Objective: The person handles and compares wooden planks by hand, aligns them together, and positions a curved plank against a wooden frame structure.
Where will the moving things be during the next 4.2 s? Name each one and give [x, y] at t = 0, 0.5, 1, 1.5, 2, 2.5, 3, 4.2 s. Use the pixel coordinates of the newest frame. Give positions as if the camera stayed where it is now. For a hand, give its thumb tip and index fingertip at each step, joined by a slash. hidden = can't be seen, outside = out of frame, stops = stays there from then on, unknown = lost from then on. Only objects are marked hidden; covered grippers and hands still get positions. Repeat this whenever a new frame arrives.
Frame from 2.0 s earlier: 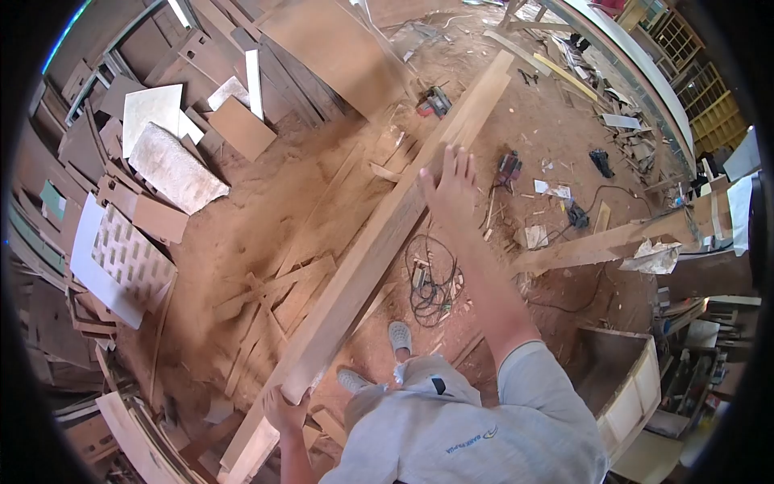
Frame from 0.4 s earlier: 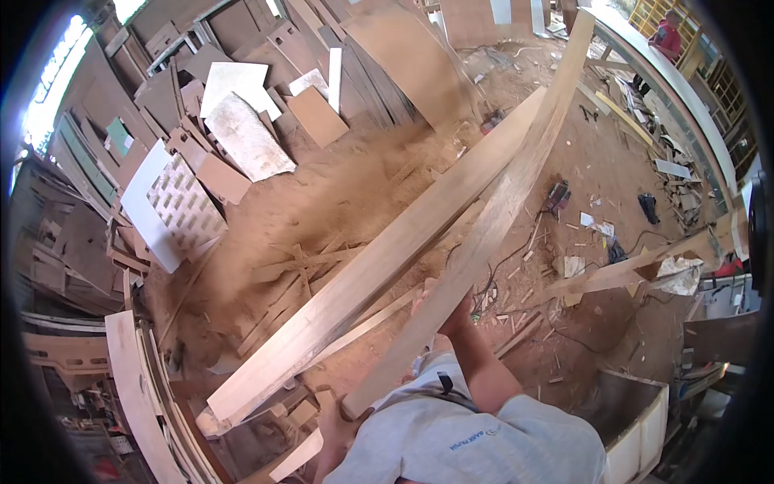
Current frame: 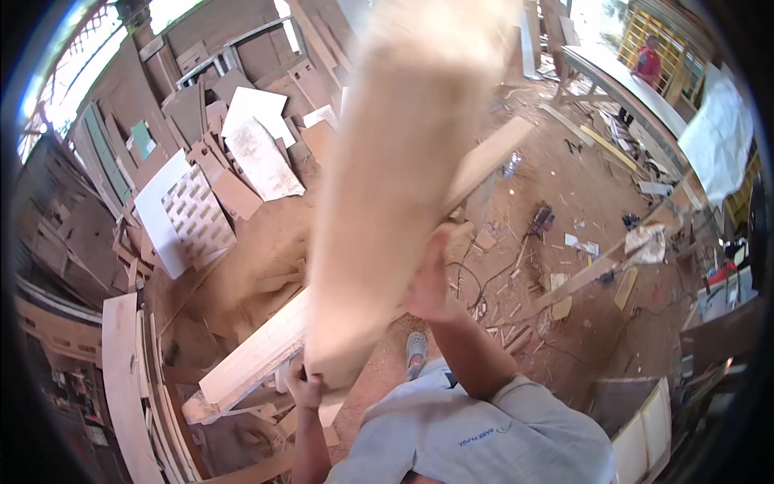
long light wooden plank: [381, 218] [231, 379] [275, 391] [319, 380] [327, 344] [344, 323] [382, 255] [387, 210]
left hand: [320, 372]/[315, 361] [290, 368]/[306, 354] [243, 377]/[251, 360] [309, 368]/[310, 356] [340, 314]/[346, 304] [384, 301]/[397, 290] [369, 295]/[342, 257] [377, 243]/[354, 221]
right hand: [428, 238]/[376, 232] [359, 394]/[345, 356] [413, 347]/[390, 323] [407, 303]/[426, 296] [427, 256]/[441, 240] [428, 240]/[448, 235] [415, 214]/[433, 210] [424, 202]/[399, 181]

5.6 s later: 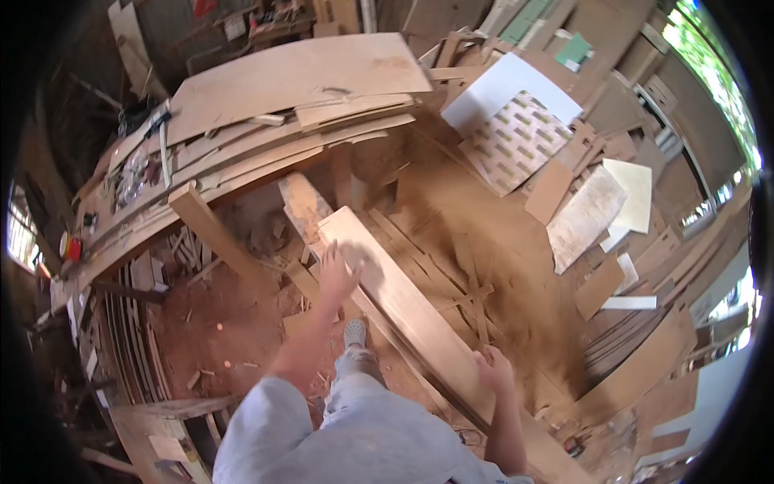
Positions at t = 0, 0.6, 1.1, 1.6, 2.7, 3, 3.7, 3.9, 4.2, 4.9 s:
long light wooden plank: [450, 357] [419, 324] [408, 329] [396, 322] [397, 326] [421, 343] [505, 431] [532, 462] [539, 465] outside
left hand: [363, 263]/[341, 242] [339, 218]/[323, 226] [325, 247]/[311, 245] [328, 249]/[315, 252] [304, 243]/[307, 235] [308, 241]/[311, 236] [470, 389]/[487, 360] [505, 437]/[524, 412] [525, 454]/[528, 434] outside/[590, 479]
right hand: [477, 354]/[487, 348] [438, 326]/[448, 345] [431, 335]/[439, 345] [426, 330]/[434, 343] [428, 337]/[434, 345] [427, 332]/[435, 342] [490, 408]/[500, 404] [511, 473]/[518, 471] outside outside

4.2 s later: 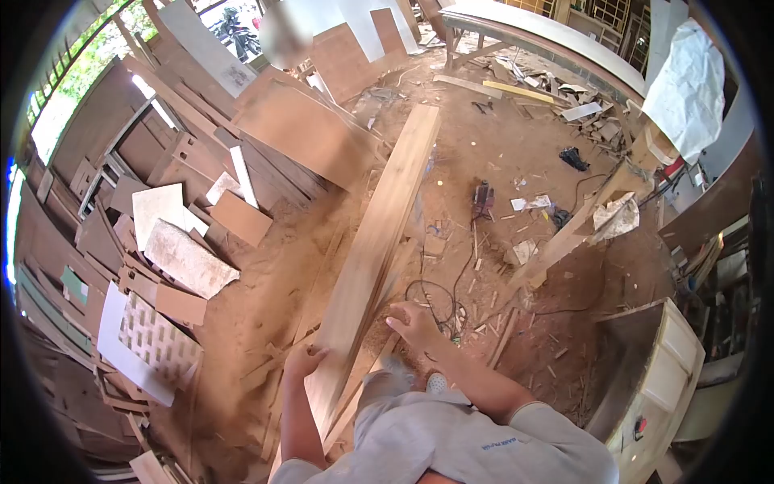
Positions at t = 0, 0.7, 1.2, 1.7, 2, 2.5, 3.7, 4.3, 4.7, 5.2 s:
long light wooden plank: [353, 302] [387, 209] [418, 141] [428, 127] [427, 127] [427, 126] [402, 164] [363, 254] [357, 282] [336, 349]
left hand: [330, 352]/[315, 351] [392, 184]/[375, 183] [419, 124]/[411, 130] [425, 121]/[416, 127] [425, 122]/[415, 127] [424, 122]/[415, 126] [404, 163]/[381, 152] [362, 287]/[337, 291] [373, 309]/[336, 294] [338, 434]/[302, 425]
right hand: [389, 321]/[392, 306] [428, 177]/[436, 175] [433, 122]/[440, 128] [439, 117]/[441, 126] [437, 120]/[441, 126] [439, 111]/[441, 123] [425, 140]/[426, 147] [394, 214]/[400, 207] [437, 279]/[440, 273] [410, 361]/[406, 360]

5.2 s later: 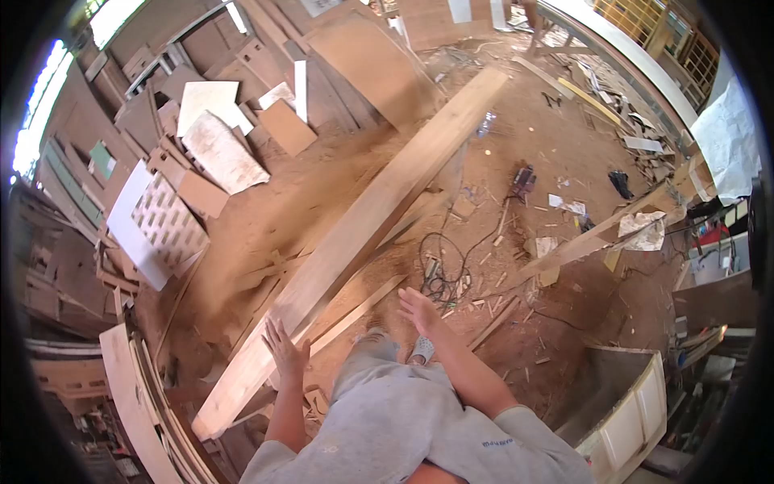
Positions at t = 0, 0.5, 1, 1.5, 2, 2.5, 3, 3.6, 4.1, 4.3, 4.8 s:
long light wooden plank: [339, 254] [290, 308] [278, 328] [283, 327] [279, 329] [262, 346] [251, 358] [250, 364] [269, 337] [297, 304] [342, 257]
left hand: [307, 341]/[278, 319] [225, 406]/[220, 423] [213, 413]/[220, 411] [216, 414]/[221, 412] [211, 422]/[213, 423] [223, 430]/[210, 427] [216, 431]/[208, 428] [220, 430]/[212, 429] [215, 426]/[194, 422] [224, 396]/[204, 372] [326, 312]/[315, 277]
right hand: [404, 289]/[400, 290] [327, 273]/[326, 275] [317, 290]/[323, 289] [314, 295]/[320, 295] [320, 291]/[326, 294] [322, 291]/[327, 288] [322, 289]/[327, 288] [319, 288]/[324, 288] [316, 300]/[318, 299] [311, 312]/[316, 305] [370, 351]/[364, 340]

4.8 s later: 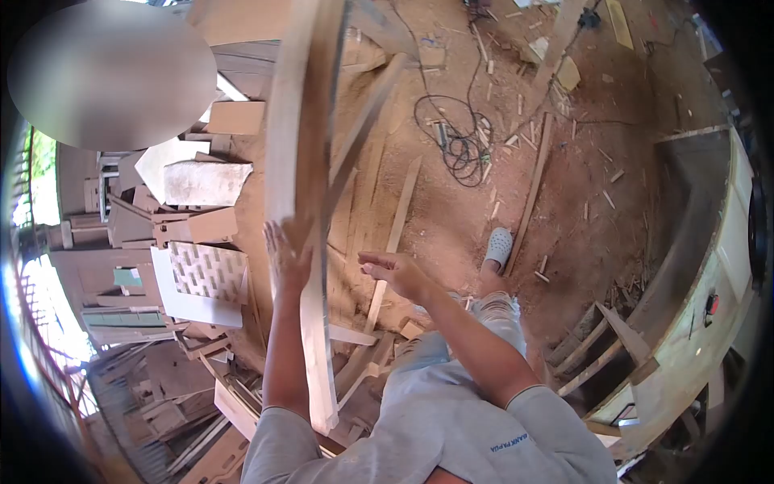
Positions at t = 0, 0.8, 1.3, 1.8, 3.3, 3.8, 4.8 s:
long light wooden plank: [285, 181] [285, 132] [282, 170] [279, 248] [277, 134] [295, 61] [289, 129]
left hand: [310, 248]/[271, 221] [311, 245]/[280, 219] [313, 252]/[284, 221] [408, 326]/[391, 306] [318, 240]/[275, 229] [306, 164]/[260, 155] [308, 216]/[304, 221]
right hand: [365, 266]/[360, 256] [373, 205]/[363, 201] [310, 210]/[291, 194] [308, 205]/[293, 199] [328, 200]/[295, 189] [306, 67]/[277, 53] [313, 89]/[278, 96]

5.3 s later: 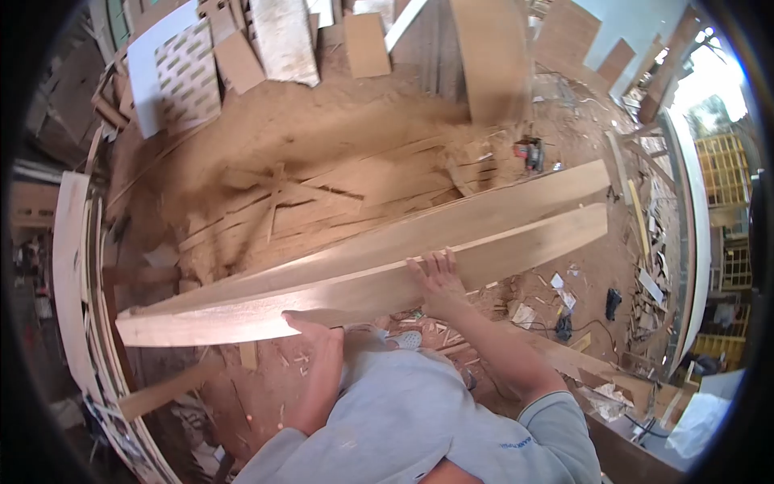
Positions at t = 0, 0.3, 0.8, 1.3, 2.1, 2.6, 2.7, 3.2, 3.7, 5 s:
long light wooden plank: [369, 294] [356, 310] [399, 344] [260, 404] [82, 387] [586, 329] [588, 281] [497, 263] [466, 249] [446, 229]
left hand: [282, 316]/[302, 294] [264, 336]/[282, 309] [259, 380]/[272, 334] [270, 424]/[284, 383] [259, 475]/[250, 405] [379, 454]/[335, 387] [409, 419]/[357, 369] [426, 309]/[374, 295] [413, 269]/[375, 261] [359, 293]/[338, 248]
right hand: [423, 300]/[410, 261] [412, 325]/[401, 285] [456, 343]/[456, 321] [450, 377]/[470, 352] [407, 375]/[412, 341] [591, 454]/[623, 354] [608, 358]/[572, 264] [547, 260]/[521, 237] [519, 248]/[499, 236] [458, 253]/[442, 206]

